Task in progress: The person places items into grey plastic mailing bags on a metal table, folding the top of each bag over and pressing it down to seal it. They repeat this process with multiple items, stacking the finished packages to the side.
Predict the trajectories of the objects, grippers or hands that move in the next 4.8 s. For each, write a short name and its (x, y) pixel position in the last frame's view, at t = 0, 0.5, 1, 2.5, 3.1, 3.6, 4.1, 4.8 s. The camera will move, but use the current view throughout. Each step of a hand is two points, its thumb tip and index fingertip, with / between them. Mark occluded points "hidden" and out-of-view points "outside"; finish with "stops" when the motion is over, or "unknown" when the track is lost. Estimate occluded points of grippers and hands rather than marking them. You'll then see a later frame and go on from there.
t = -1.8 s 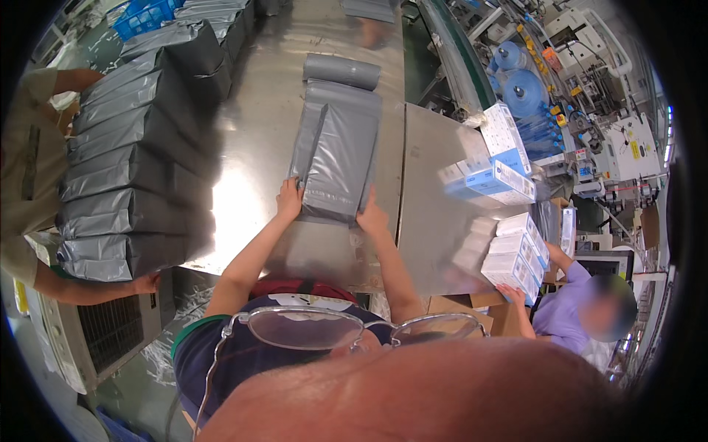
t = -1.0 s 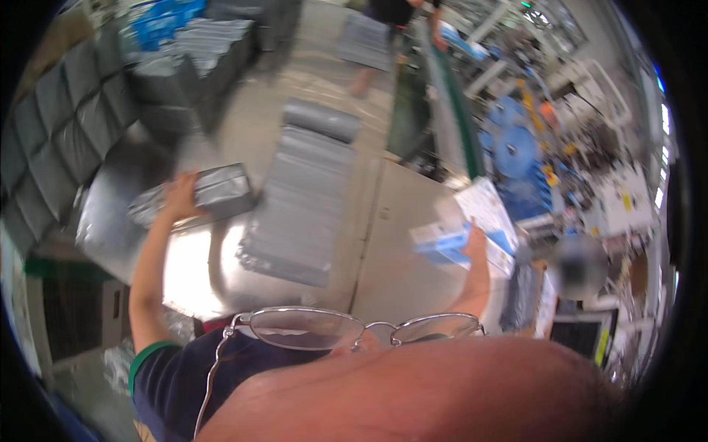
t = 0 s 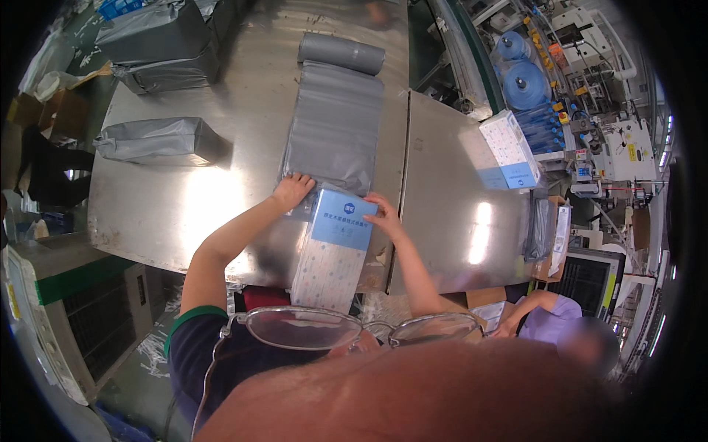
grey mailing bag: (334, 133) (334, 135) (320, 211) (331, 148) (213, 197) (152, 167) (146, 141) (144, 147)
blue and white box: hidden hidden hidden hidden hidden (510, 181) (510, 185) (338, 225)
left hand: (303, 191)/(310, 182) (311, 183)/(310, 179) (279, 250)/(276, 248) (293, 181)/(285, 188) (174, 217)/(170, 170) (160, 171)/(165, 150) (132, 167)/(137, 142) (315, 219)/(314, 210)
right hand: (366, 214)/(370, 198) (363, 184)/(374, 177) (348, 255)/(349, 251) (360, 194)/(358, 198) (291, 222)/(300, 202) (302, 208)/(309, 181) (506, 191)/(503, 170) (366, 278)/(362, 272)

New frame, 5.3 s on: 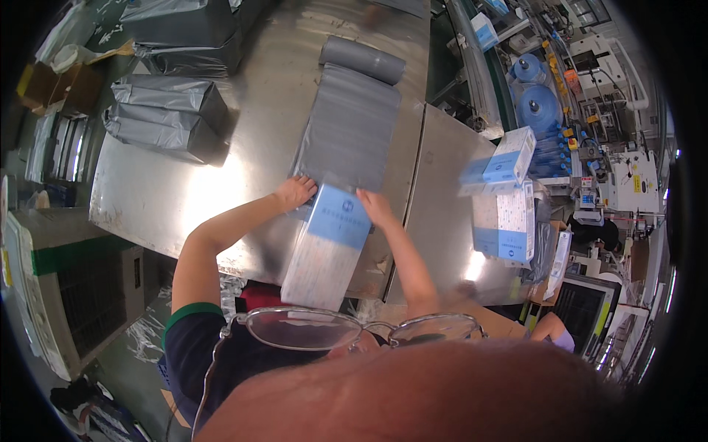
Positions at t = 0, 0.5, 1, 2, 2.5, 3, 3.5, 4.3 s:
grey mailing bag: (347, 133) (349, 142) (327, 215) (342, 188) (349, 156) (290, 185) (152, 161) (155, 159)
blue and white box: (511, 157) (511, 157) (511, 157) (511, 157) (511, 157) (511, 157) (511, 157) (486, 193)
left hand: (307, 193)/(310, 189) (317, 189)/(316, 183) (278, 257)/(276, 253) (273, 242)/(283, 228) (293, 178)/(286, 194) (246, 204)/(242, 168) (111, 157)/(113, 140) (279, 204)/(284, 197)
right hand: (358, 192)/(359, 198) (372, 197)/(381, 180) (345, 267)/(343, 263) (368, 321)/(369, 312) (376, 208)/(375, 216) (300, 250)/(312, 212) (432, 199)/(450, 181) (440, 195)/(439, 160)

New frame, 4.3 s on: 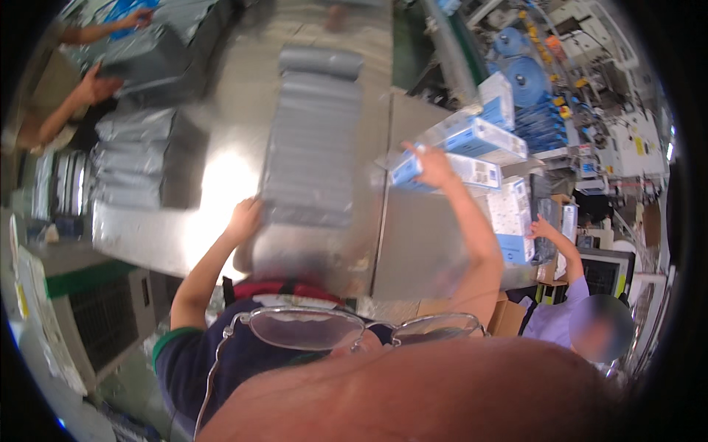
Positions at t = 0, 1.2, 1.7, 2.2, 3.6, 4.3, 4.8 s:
blue and white box: (448, 169) (312, 242) hidden hidden hidden hidden hidden
grey mailing bag: hidden (315, 149) (313, 188) (311, 182) (312, 155) (214, 235) (146, 239)
left hand: (257, 216)/(260, 208) (283, 202)/(279, 199) (272, 256)/(266, 258) (266, 262)/(269, 267) (277, 181)/(274, 193) (170, 265)/(166, 225) (139, 251)/(137, 229)
right hand: (416, 180)/(408, 144) (346, 208)/(350, 201) (348, 295)/(353, 286) (298, 259)/(301, 257) (349, 201)/(349, 197) (410, 217)/(422, 191) (480, 189)/(503, 187)

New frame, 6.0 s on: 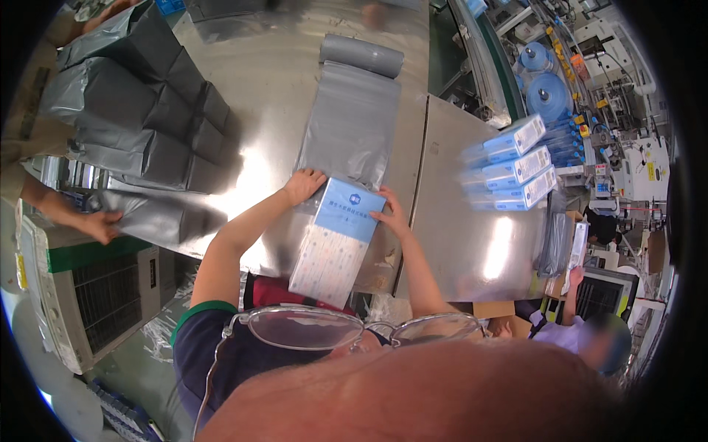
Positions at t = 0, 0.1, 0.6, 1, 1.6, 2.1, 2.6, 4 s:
grey mailing bag: (348, 127) (346, 135) (365, 128) (369, 125) (352, 130) (335, 187) (338, 174) (335, 158)
left hand: (317, 184)/(321, 178) (322, 173)/(320, 168) (309, 176)/(303, 177) (341, 163)/(339, 156) (308, 169)/(308, 163) (289, 243)/(286, 241) (287, 248)/(289, 253) (295, 167)/(290, 167)
right hand: (374, 208)/(380, 191) (374, 190)/(373, 183) (386, 183)/(393, 166) (373, 177)/(382, 156) (370, 191)/(374, 181) (360, 256)/(360, 256) (301, 247)/(304, 241) (343, 220)/(352, 190)

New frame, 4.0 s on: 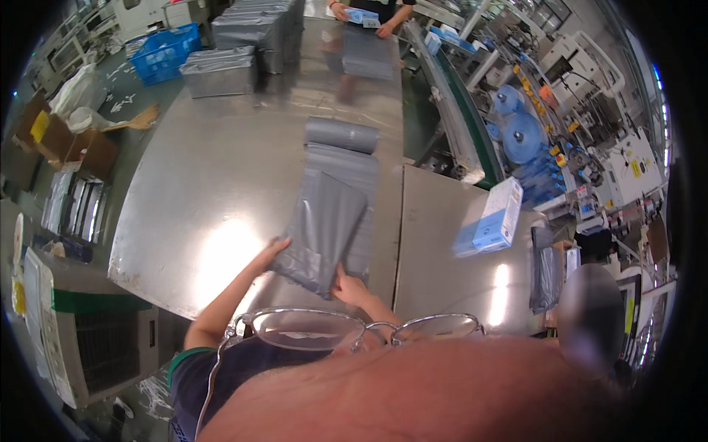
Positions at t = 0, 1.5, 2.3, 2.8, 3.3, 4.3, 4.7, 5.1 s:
grey mailing bag: (324, 232) (194, 218) stops
blue and white box: (498, 215) (325, 297) (324, 308) (324, 308) hidden hidden hidden hidden
grey mailing bag: hidden (327, 210) (333, 205) (331, 242) (324, 244) (327, 233) (334, 221) (258, 268)
left hand: (287, 243)/(284, 242) (303, 280)/(306, 269) (324, 251)/(324, 247) (293, 300)/(290, 297) (290, 309)/(282, 312) (289, 275)/(291, 274) (308, 246)/(302, 245) (243, 290)/(238, 251)
right hand: (334, 289)/(341, 261) (369, 252)/(372, 238) (347, 248)/(346, 225) (352, 305)/(353, 303) (339, 329)/(343, 324) (370, 296)/(369, 293) (362, 262)/(365, 256) (301, 305)/(315, 274)

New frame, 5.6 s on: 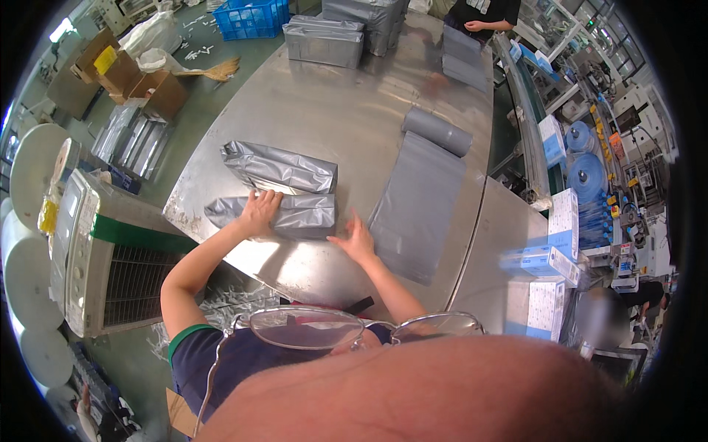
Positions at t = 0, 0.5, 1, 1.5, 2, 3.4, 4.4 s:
grey mailing bag: (274, 214) (262, 165) (248, 156) (264, 168) stops
blue and white box: (545, 309) (545, 309) (541, 316) (498, 272) (416, 279) hidden hidden
grey mailing bag: hidden hidden hidden hidden (413, 196) (403, 227) (401, 227)
left hand: (273, 232)/(282, 188) (246, 182)/(256, 159) (233, 171)/(236, 149) (345, 235)/(347, 229) (368, 245)/(373, 240) (348, 274)/(340, 272) (340, 276)/(342, 282)
right hand: (329, 240)/(356, 203) (294, 218)/(309, 176) (527, 314)/(552, 305) (494, 293)/(506, 272) (440, 253)/(450, 240) (399, 316)/(402, 316) (361, 282)/(370, 271)

